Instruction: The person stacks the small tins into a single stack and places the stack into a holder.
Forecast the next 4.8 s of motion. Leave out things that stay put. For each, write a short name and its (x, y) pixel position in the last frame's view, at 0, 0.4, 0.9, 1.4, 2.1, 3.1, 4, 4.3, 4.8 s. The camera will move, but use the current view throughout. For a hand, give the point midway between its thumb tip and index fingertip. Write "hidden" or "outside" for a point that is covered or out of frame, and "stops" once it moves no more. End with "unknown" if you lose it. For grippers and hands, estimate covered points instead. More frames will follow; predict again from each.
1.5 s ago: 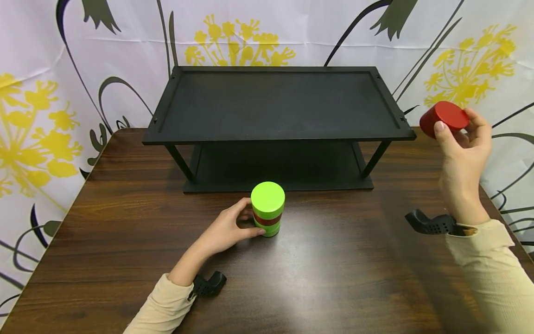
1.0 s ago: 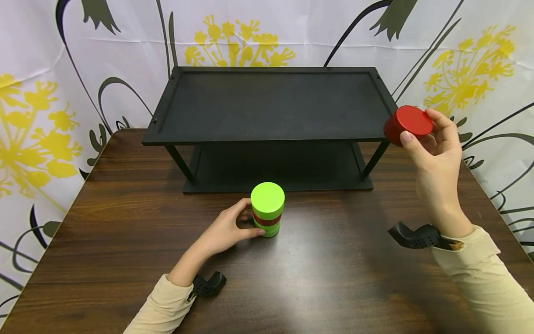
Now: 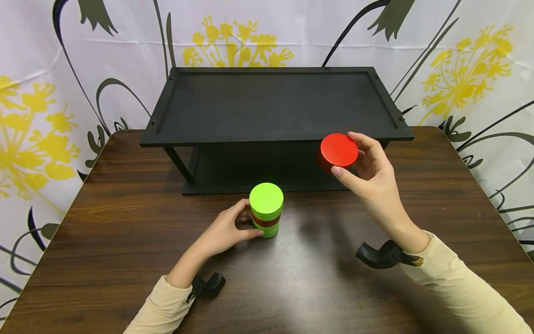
red round tin: (338, 154) (316, 163) (298, 174) (279, 183) (267, 189) (267, 190) (269, 189) (270, 188) (274, 187)
right hand: (329, 153) (308, 163) (288, 172) (272, 182) (260, 188) (259, 190) (261, 190) (262, 189) (265, 189)

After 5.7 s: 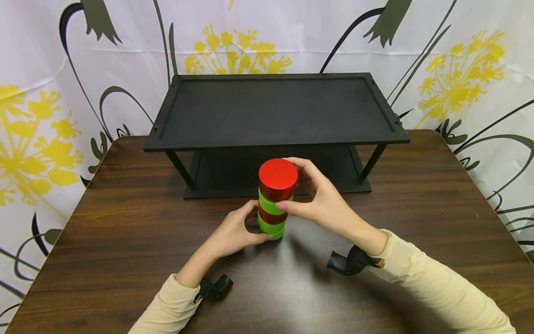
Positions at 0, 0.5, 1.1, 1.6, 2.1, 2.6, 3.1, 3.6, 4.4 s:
red round tin: (278, 180) (281, 168) (286, 144) (290, 128) (293, 106) (294, 71) (297, 42) (299, 23) hidden
stack of green and red tins: (273, 216) (276, 208) (280, 192) (283, 182) (286, 167) (287, 143) (288, 121) (289, 104) hidden
left hand: (260, 220) (262, 214) (265, 204) (269, 196) (270, 184) (272, 167) (271, 151) (272, 136) unknown
right hand: (268, 184) (271, 173) (276, 152) (279, 138) (284, 118) (286, 86) (289, 60) (292, 41) unknown

